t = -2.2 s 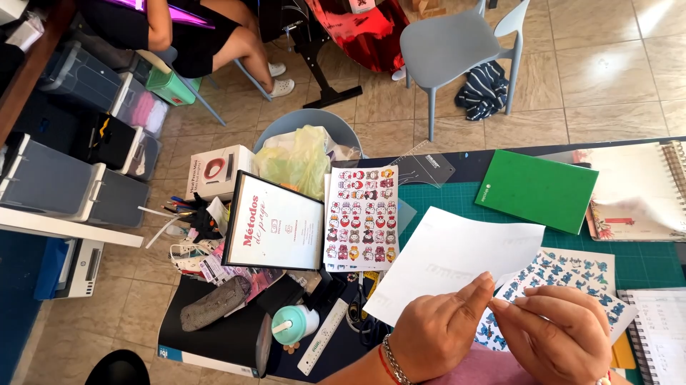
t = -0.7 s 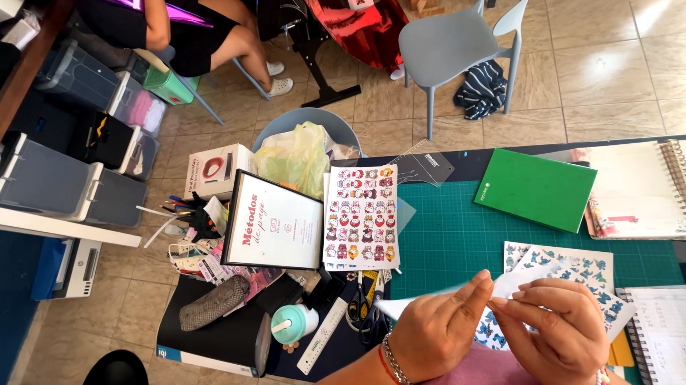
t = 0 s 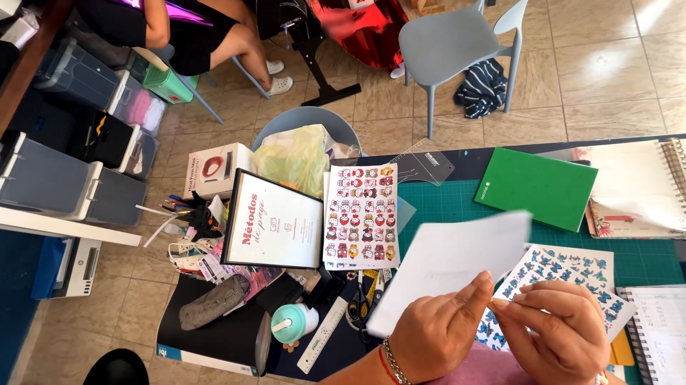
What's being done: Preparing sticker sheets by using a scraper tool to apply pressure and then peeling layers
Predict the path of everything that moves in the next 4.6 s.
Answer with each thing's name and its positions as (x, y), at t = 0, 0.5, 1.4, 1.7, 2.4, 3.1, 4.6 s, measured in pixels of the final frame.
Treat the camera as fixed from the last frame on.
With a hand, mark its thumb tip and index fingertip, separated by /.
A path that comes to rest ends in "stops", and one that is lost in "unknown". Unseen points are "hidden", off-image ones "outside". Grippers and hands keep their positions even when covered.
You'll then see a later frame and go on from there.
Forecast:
white adhesive sheet: (452, 262) (468, 266) (459, 269) (459, 254) (466, 242) (451, 249) (453, 259)

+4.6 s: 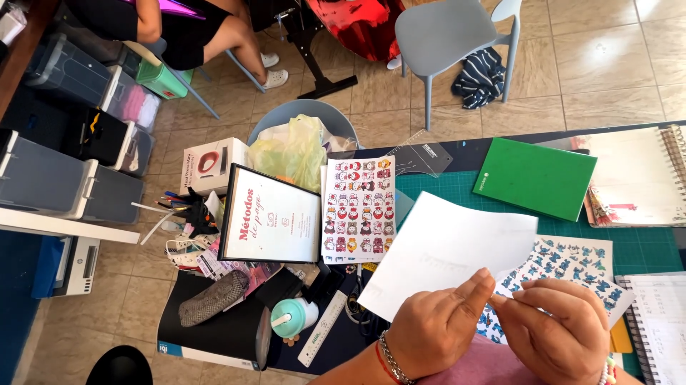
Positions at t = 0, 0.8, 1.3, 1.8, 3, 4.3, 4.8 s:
white adhesive sheet: (450, 251) (475, 258) (465, 258) (471, 272) (500, 271) stops
left hand: (476, 304)/(488, 277) (479, 304)/(488, 287) (476, 306)/(479, 299) (469, 310)/(473, 308) (493, 304)/(490, 314) (495, 306)/(497, 310) (496, 309)/(498, 310)
right hand: (492, 298)/(504, 303) (497, 302)/(495, 295) (494, 303)/(497, 301) (484, 308)/(495, 308) (500, 321)/(519, 309) (515, 318)/(534, 279) (514, 317)/(529, 276)

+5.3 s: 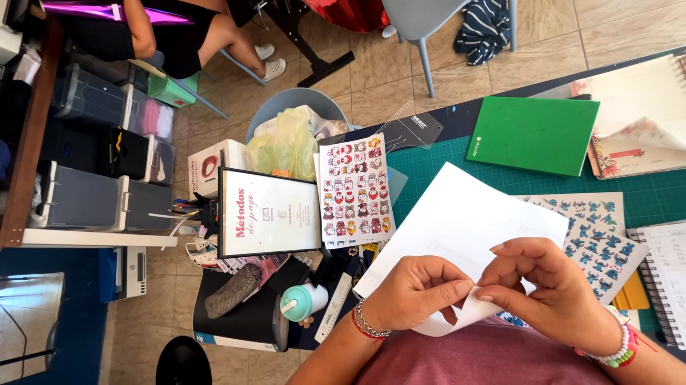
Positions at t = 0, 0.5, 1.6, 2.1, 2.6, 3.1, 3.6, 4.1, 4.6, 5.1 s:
white adhesive sheet: (463, 235) (472, 257) (540, 261) (590, 270) (622, 272) (652, 259) outside outside (685, 275) (651, 253)
left hand: (467, 289)/(470, 292) (465, 291)/(468, 292) (490, 245)/(478, 248) (527, 226)/(558, 209) (630, 227)/(658, 227) (605, 224)/(638, 212) outside outside outside (673, 278)/(680, 272)
right hand: (488, 299)/(499, 253) (484, 300)/(491, 262) (628, 241)/(626, 241) (630, 145)/(635, 141) (593, 124)/(586, 127) (626, 88)/(619, 99) (610, 91)/(602, 99) (603, 94)/(594, 105) (589, 105)/(581, 114) (637, 96)/(629, 106)

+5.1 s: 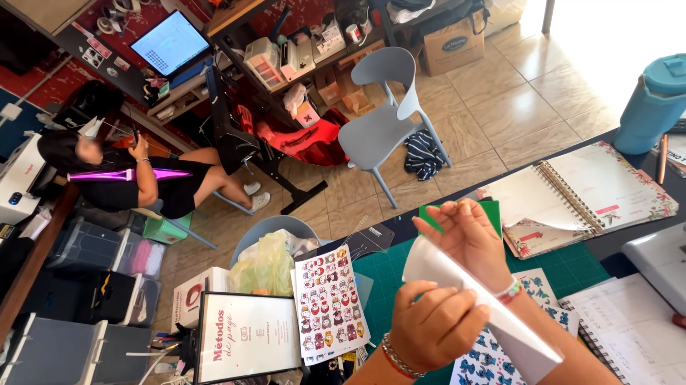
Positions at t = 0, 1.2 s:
white adhesive sheet: (488, 305) (482, 279)
left hand: (482, 315)/(482, 310) (510, 362)/(466, 293)
right hand: (463, 206)/(458, 212) (572, 212)/(570, 213)

